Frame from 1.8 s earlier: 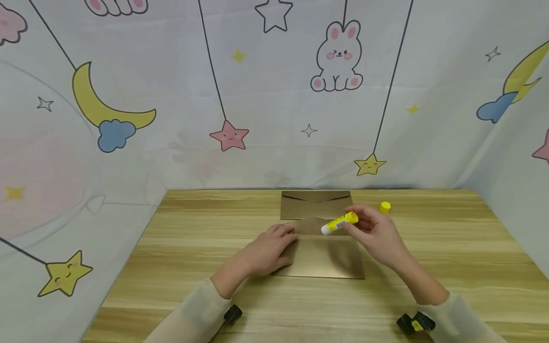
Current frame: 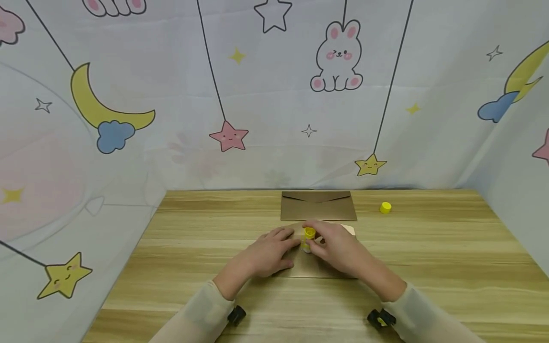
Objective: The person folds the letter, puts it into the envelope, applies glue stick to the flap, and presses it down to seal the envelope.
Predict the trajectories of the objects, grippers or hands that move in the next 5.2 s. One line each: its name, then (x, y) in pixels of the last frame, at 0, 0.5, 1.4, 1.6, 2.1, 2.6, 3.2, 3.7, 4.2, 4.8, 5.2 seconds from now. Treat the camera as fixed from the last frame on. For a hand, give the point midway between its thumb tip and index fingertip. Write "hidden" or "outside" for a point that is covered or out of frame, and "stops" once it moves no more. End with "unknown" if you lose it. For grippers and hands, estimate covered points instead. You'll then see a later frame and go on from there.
yellow glue stick: (309, 240) (330, 240) (306, 240) (305, 240) (324, 241) (336, 229) (336, 210) (325, 195) (314, 196) (310, 197) (309, 198)
left hand: (292, 249) (293, 250) (292, 249) (292, 249) (292, 249) (293, 249) (293, 231) (304, 204) (307, 194) (303, 192) (303, 193)
right hand: (299, 233) (320, 232) (296, 233) (295, 232) (313, 232) (330, 224) (340, 203) (330, 197) (320, 202) (316, 201) (315, 204)

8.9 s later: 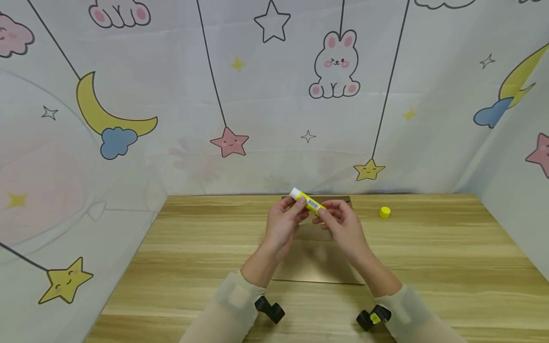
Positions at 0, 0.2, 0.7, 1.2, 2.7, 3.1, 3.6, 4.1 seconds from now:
yellow glue stick: (309, 202) (309, 203) (308, 201) (305, 201) (283, 211) (290, 218) stops
yellow glue stick cap: (385, 212) (385, 212) (385, 212) (385, 212) (385, 212) (386, 210) (383, 208) (354, 202)
left hand: (301, 197) (301, 197) (301, 197) (299, 195) (285, 207) (291, 215) stops
right hand: (315, 208) (316, 208) (313, 211) (311, 212) (375, 204) (375, 207) (372, 206) (349, 201)

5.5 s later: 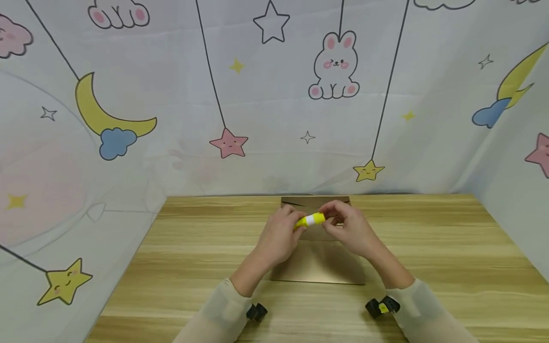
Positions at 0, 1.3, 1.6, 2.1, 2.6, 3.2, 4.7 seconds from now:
yellow glue stick cap: (319, 218) (316, 219) (317, 221) (317, 221) (316, 222) (315, 222) (300, 206)

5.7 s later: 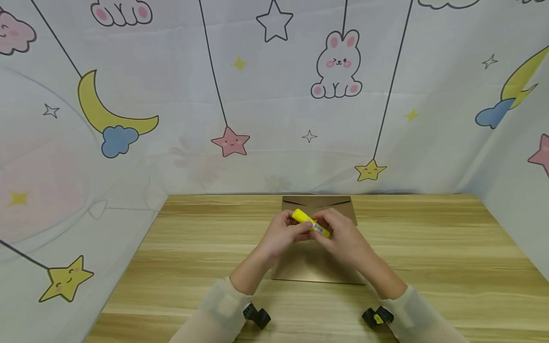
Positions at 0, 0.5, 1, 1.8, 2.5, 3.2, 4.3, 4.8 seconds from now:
yellow glue stick: (315, 226) (322, 222) (347, 220) (394, 212) (398, 216) stops
yellow glue stick cap: (298, 214) (305, 213) (330, 210) (380, 205) (384, 210) stops
left hand: (303, 221) (300, 215) (291, 216) (273, 221) (273, 222) (273, 223) (279, 221) (280, 227)
right hand: (306, 226) (314, 224) (336, 221) (383, 212) (389, 216) (389, 217) (343, 221) (338, 228)

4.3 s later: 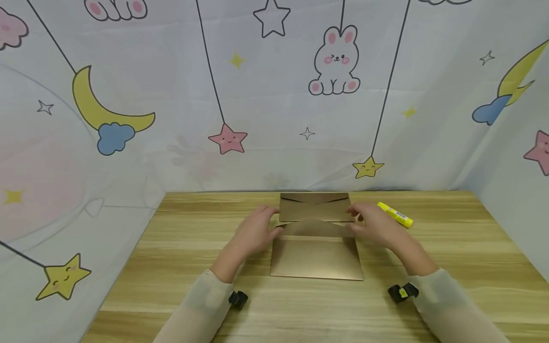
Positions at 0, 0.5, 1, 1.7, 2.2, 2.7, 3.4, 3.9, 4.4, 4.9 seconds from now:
left hand: (277, 219) (278, 225) (278, 226) (277, 233) (276, 239) (281, 243) (282, 243) (282, 242) (283, 244) (302, 249)
right hand: (341, 218) (335, 226) (336, 226) (339, 234) (338, 241) (334, 244) (296, 246) (302, 247) (333, 245) (334, 243)

